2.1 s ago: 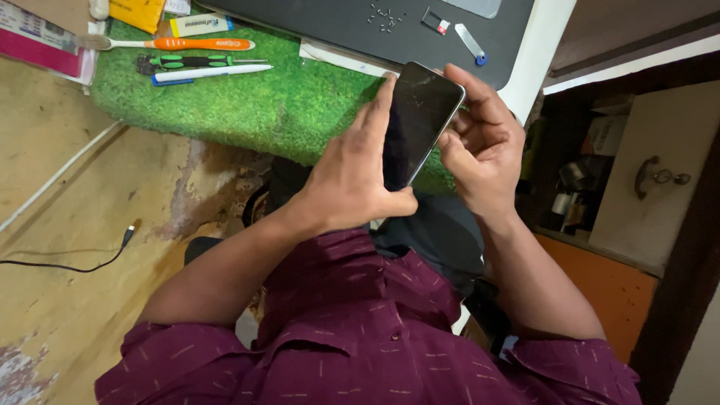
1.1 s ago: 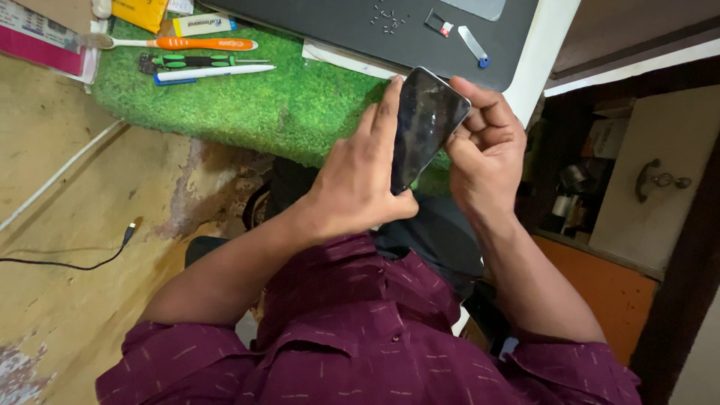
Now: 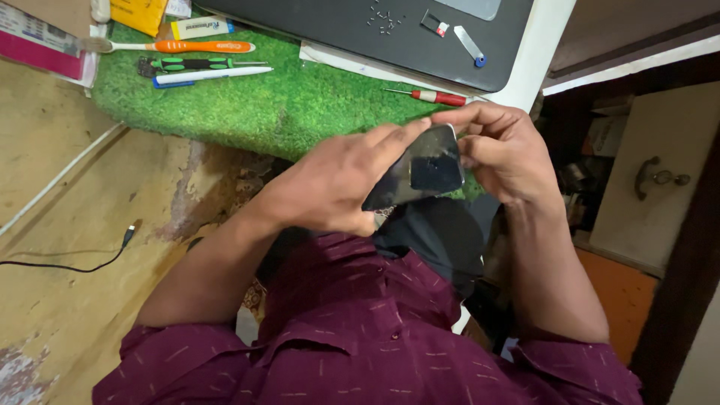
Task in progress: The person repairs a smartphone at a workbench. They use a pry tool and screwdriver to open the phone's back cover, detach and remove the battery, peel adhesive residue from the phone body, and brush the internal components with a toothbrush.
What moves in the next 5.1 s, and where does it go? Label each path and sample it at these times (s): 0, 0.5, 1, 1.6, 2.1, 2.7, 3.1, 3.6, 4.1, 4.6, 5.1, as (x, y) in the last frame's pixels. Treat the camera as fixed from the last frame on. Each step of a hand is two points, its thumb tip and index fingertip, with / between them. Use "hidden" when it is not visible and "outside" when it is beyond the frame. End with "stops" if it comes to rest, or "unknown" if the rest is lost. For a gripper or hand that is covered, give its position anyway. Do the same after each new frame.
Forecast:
smartphone body: (414, 171) (412, 184) (418, 130) (387, 127) (381, 132) (376, 106) (375, 112) (394, 131) (402, 136) (399, 133) (405, 133)
phone back housing frame: hidden hidden (429, 137) (405, 121) (387, 130) (380, 104) (378, 111) (396, 134) (408, 139) (417, 134) (423, 126)
yellow-edged phone battery: hidden hidden hidden (387, 133) (381, 151) (385, 124) (382, 129) (396, 149) (399, 154) (399, 152) (406, 153)
left hand: (372, 223)/(422, 114) (359, 228)/(421, 136) (394, 199)/(429, 94) (383, 159)/(424, 95) (374, 136)/(403, 101) (382, 126)/(392, 86) (396, 140)/(386, 89) (409, 160)/(401, 105) (411, 165)/(408, 115) (414, 171)/(410, 116) (401, 148)/(416, 107)
right hand: (462, 143)/(443, 115) (464, 149)/(455, 140) (485, 122)/(473, 90) (390, 206)/(410, 188) (390, 218)/(418, 198) (429, 158)/(421, 141) (421, 169)/(417, 153) (426, 144)/(430, 115) (437, 138)/(439, 133) (433, 133)/(437, 126) (438, 139)/(458, 110)

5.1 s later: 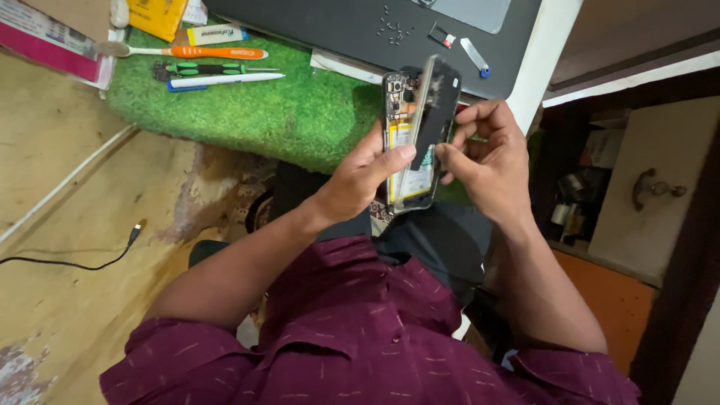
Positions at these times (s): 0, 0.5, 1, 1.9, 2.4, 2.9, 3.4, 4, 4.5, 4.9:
smartphone body: (409, 141) (410, 148) (413, 151) (409, 152) (390, 126) (389, 124) (364, 111) (384, 121) (396, 128) (399, 129)
phone back housing frame: (426, 135) (428, 153) (429, 155) (432, 152) (415, 119) (422, 113) (479, 71) (520, 11) (500, 23) (500, 23)
yellow-edged phone battery: (409, 161) (408, 165) (409, 168) (410, 169) (400, 145) (398, 141) (374, 130) (390, 140) (395, 148) (400, 149)
left hand: (405, 155)/(420, 116) (418, 162)/(421, 123) (422, 167)/(418, 135) (418, 164)/(423, 127) (405, 142)/(405, 101) (398, 143)/(396, 95) (344, 123)/(362, 77) (374, 117)/(391, 84) (347, 107)/(420, 96) (348, 98)/(422, 92)
right hand: (441, 147)/(461, 120) (439, 136)/(428, 123) (430, 138)/(426, 127) (408, 197)/(481, 132) (390, 203)/(456, 140) (412, 193)/(475, 134) (572, 120)/(495, 141) outside/(555, 35) (580, 16)/(561, 21) (475, 139)/(475, 132)

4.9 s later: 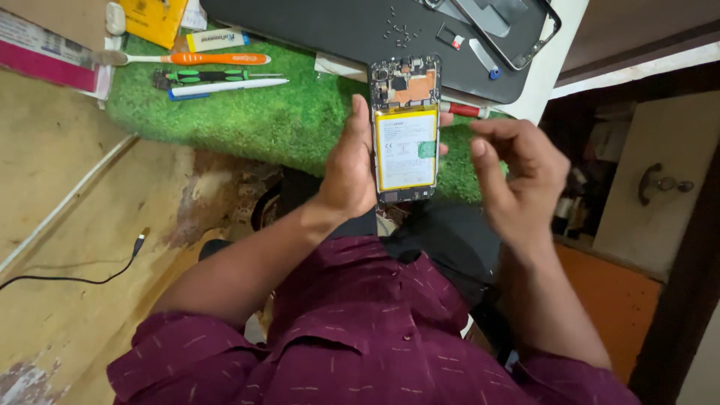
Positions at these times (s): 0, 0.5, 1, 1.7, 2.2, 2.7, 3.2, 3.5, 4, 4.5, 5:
smartphone body: (405, 129) (404, 123) (406, 123) (404, 126) (402, 125) (408, 129) (415, 132) stops
left hand: (353, 99)/(427, 91) (363, 95)/(427, 86) (366, 95)/(427, 88) (363, 95)/(428, 97) (362, 95)/(426, 98) (368, 107)/(431, 109) (382, 116)/(435, 122) (390, 121)/(434, 117) (390, 123)/(433, 125) (391, 122)/(434, 121) (393, 123)/(435, 117)
right hand: (482, 139)/(482, 131) (464, 379)/(446, 380) (490, 344)/(469, 353) (463, 133)/(461, 123) (431, 150)/(451, 129) (420, 153)/(449, 127) (440, 131)/(451, 129) (439, 129)/(445, 133) (442, 127)/(442, 133) (444, 126)/(442, 134) (449, 127)/(443, 131)

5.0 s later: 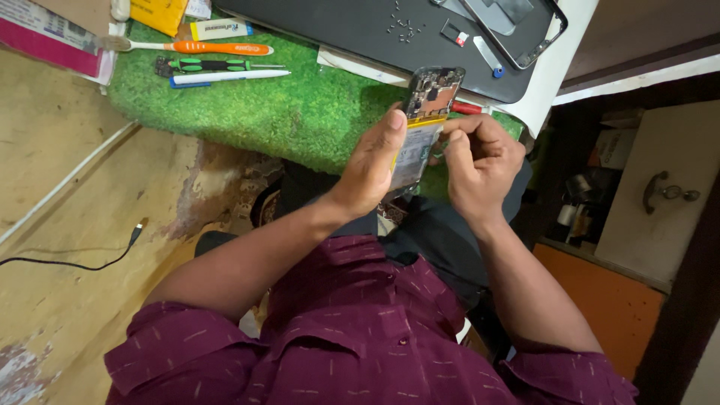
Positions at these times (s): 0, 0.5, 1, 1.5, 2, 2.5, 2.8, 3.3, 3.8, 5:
smartphone body: (422, 133) (422, 135) (421, 141) (413, 143) (413, 146) (409, 145) (410, 144) (407, 141) (406, 129) (391, 108)
yellow-edged phone battery: (415, 155) (410, 154) (410, 160) (404, 157) (405, 160) (401, 158) (403, 157) (400, 153) (400, 143) (392, 128)
left hand: (396, 120)/(439, 117) (399, 106)/(440, 130) (421, 139)/(443, 131) (418, 146)/(435, 124) (419, 156)/(439, 123) (413, 147)/(431, 122) (415, 143)/(432, 124) (409, 137)/(431, 116) (405, 125)/(426, 98) (343, 71)/(419, 66)
right hand: (453, 127)/(447, 131) (456, 144)/(448, 136) (453, 154)/(443, 145) (453, 150)/(458, 136) (447, 156)/(443, 150) (433, 168)/(431, 151) (428, 177)/(421, 171) (423, 178)/(422, 170) (424, 179)/(416, 176) (414, 157)/(424, 117)

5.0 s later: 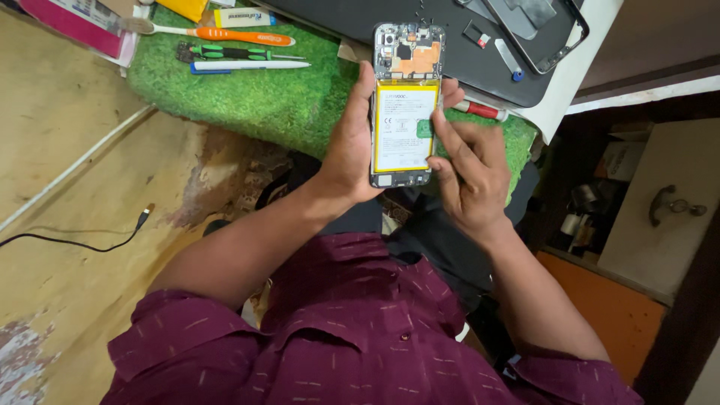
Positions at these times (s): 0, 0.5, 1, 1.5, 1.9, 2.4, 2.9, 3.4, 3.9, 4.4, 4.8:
smartphone body: (406, 107) (419, 121) (425, 121) (432, 121) (429, 121) (423, 120) stops
yellow-edged phone battery: (405, 127) (416, 143) (420, 144) (425, 145) (424, 144) (419, 143) stops
left hand: (360, 68)/(436, 67) (395, 111)/(423, 93) (409, 126)/(431, 100) (416, 129)/(433, 101) (405, 108)/(433, 96) (394, 106)/(429, 86) (401, 109)/(430, 82) (398, 102)/(446, 107) (391, 94)/(449, 112) (388, 87)/(448, 108) (388, 84)/(448, 106)
right hand: (426, 157)/(438, 117) (429, 148)/(442, 138) (433, 142)/(448, 139) (436, 136)/(447, 141) (451, 144)/(459, 150) (454, 142)/(455, 150) (424, 143)/(448, 151) (431, 145)/(448, 155) (438, 146)/(452, 158) stops

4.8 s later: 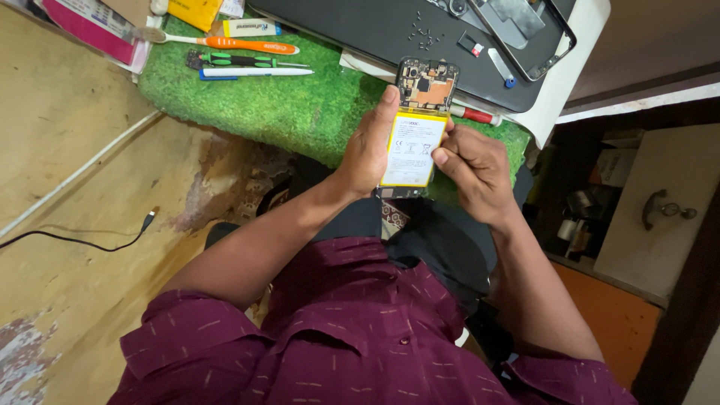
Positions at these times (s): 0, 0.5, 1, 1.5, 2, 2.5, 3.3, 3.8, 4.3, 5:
smartphone body: (417, 128) (416, 124) (422, 125) (420, 125) (409, 117) (399, 108) (401, 112) (414, 123) (427, 134) (426, 131)
yellow-edged phone battery: (413, 149) (419, 149) (429, 160) (435, 171) (516, 117) (501, 123) (460, 145) (462, 154) stops
left hand: (387, 91)/(444, 113) (382, 89)/(438, 102) (394, 105)/(441, 113) (398, 108)/(441, 103) (371, 79)/(435, 78) (356, 72)/(422, 61) (357, 76)/(427, 75) (380, 90)/(444, 101) (402, 113)/(447, 99) (398, 98)/(448, 84)
right hand: (436, 152)/(446, 160) (445, 154)/(455, 169) (423, 160)/(448, 134) (432, 159)/(453, 155) (514, 119)/(528, 113) (506, 132)/(534, 114) (445, 165)/(452, 158) (465, 132)/(468, 126) (448, 130)/(460, 136) (443, 133)/(455, 135)

